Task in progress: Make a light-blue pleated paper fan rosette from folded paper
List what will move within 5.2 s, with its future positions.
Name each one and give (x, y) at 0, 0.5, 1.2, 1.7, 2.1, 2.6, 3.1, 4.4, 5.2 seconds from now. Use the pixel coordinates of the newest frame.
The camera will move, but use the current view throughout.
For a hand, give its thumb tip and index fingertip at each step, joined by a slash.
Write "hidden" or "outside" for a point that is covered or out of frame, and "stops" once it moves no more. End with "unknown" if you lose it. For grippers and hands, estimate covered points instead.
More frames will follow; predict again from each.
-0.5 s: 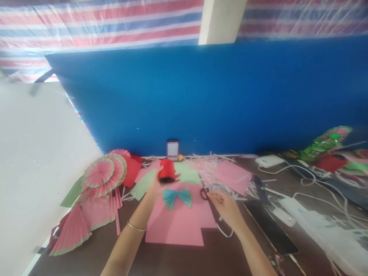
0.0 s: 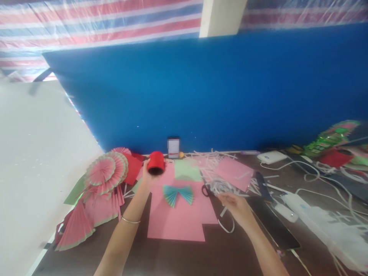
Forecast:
red thread spool: (156, 163) (163, 180) (176, 189) (162, 176) (169, 191) (179, 179) (170, 171) (181, 182) (177, 184)
left hand: (152, 159)/(160, 158) (158, 167)/(174, 173) (169, 184)/(181, 179) (155, 169)/(170, 167) (167, 180)/(182, 182) (182, 179)/(177, 167) (165, 163)/(177, 166) (183, 189)/(176, 173) (173, 175)/(181, 176)
right hand: (219, 195)/(218, 197) (226, 188)/(225, 191) (202, 185)/(199, 169) (191, 190)/(187, 195) (190, 184)/(191, 191) (189, 186)/(186, 188) (195, 186)/(193, 190) (192, 173)/(191, 181) (192, 179)/(192, 180)

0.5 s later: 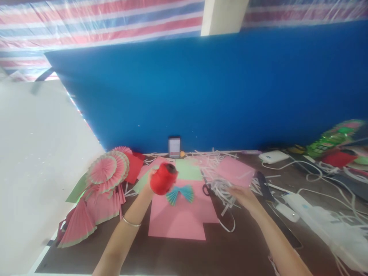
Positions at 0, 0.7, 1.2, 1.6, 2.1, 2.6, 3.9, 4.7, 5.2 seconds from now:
red thread spool: (164, 179) (178, 188) (163, 175) (170, 190) (180, 178) (171, 170) (182, 182) (178, 183) (171, 174)
left hand: (159, 166)/(175, 172) (170, 183)/(182, 178) (156, 168)/(171, 166) (168, 179)/(183, 181) (183, 178)/(178, 166) (166, 162)/(178, 165) (184, 188)/(176, 172) (174, 174)/(182, 175) (169, 167)/(175, 169)
right hand: (227, 187)/(226, 190) (203, 185)/(200, 168) (192, 189)/(188, 194) (191, 183)/(192, 190) (190, 185)/(187, 187) (196, 185)/(194, 190) (193, 172)/(192, 180) (193, 178)/(193, 179) (193, 181)/(189, 185)

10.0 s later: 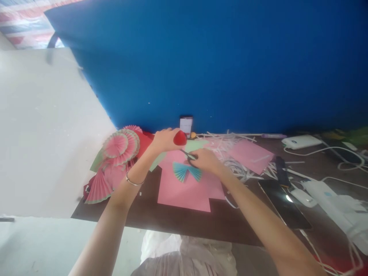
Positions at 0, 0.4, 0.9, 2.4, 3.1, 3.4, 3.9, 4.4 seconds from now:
red thread spool: (179, 139) (179, 139) (165, 140) stops
light-blue pleated paper fan: (187, 170) (187, 170) hidden (188, 171) (203, 170) (197, 175) stops
black-handled scissors: (189, 156) (189, 155) (204, 160) (223, 171) stops
left hand: (183, 147)/(180, 133) (183, 147)/(180, 133) (172, 142)/(165, 134) (176, 163)/(177, 158) (196, 176)/(193, 174) (199, 177)/(195, 179) (200, 178)/(199, 172) (194, 171)/(197, 177)
right hand: (186, 159)/(193, 163) (188, 160)/(193, 163) (205, 166)/(208, 164) (194, 158)/(193, 162) (189, 178)/(189, 181) (197, 175)/(196, 177) (202, 176)/(200, 176) (201, 179)/(198, 176)

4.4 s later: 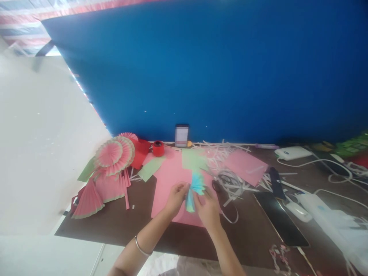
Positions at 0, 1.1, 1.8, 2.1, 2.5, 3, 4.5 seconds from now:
light-blue pleated paper fan: (194, 190) (187, 193) (181, 193) (181, 195) (183, 194) stops
left hand: (189, 184)/(192, 190) (188, 187)/(188, 190) (185, 186)/(187, 187) (184, 186)/(185, 188) (186, 186)/(187, 187) (185, 184)/(186, 187) (181, 180)/(184, 185)
right hand: (196, 192)/(193, 189) (190, 184)/(190, 191) (192, 186)/(184, 184) (189, 193)/(179, 190) (190, 188)/(183, 186) (188, 182)/(184, 184) (187, 181)/(187, 183)

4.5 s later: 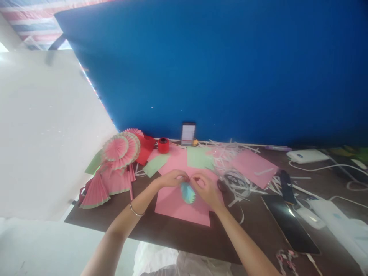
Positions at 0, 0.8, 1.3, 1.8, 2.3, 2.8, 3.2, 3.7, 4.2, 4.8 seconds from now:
light-blue pleated paper fan: (187, 189) (188, 191) (185, 188) (185, 183) (185, 182) (184, 180) (183, 184) (188, 179) (190, 180) (195, 186)
left hand: (186, 178)/(189, 183) (186, 182)/(185, 184) (183, 179)/(185, 180) (182, 180)/(185, 179) (182, 178)/(183, 181) (182, 174)/(185, 177) (183, 174)/(181, 179) (181, 174)/(181, 175) (185, 180)/(185, 178) (189, 187)/(189, 184)
right hand: (193, 179)/(192, 181) (189, 181)/(187, 176) (187, 179)/(186, 183) (187, 180)/(186, 181) (189, 178)/(188, 181) (190, 179)/(191, 184) (190, 181)/(194, 187) (189, 176)/(186, 178) (187, 182)/(185, 176) (195, 186)/(193, 184)

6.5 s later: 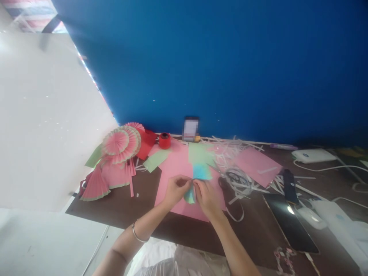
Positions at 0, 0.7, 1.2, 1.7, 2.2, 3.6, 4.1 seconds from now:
light-blue pleated paper fan: (195, 182) (187, 184) (186, 184) (186, 182) stops
left hand: (191, 182)/(192, 183) (189, 182)/(190, 182) (185, 181)/(186, 177) (184, 178)/(187, 179) (189, 183)/(189, 180) (182, 176)/(182, 180) (181, 175)/(180, 179)
right hand: (197, 185)/(192, 182) (201, 175)/(196, 167) (189, 174)/(189, 172) (188, 183)/(187, 177) (189, 183)/(188, 177) (195, 179)/(190, 182) (194, 182)/(184, 181)

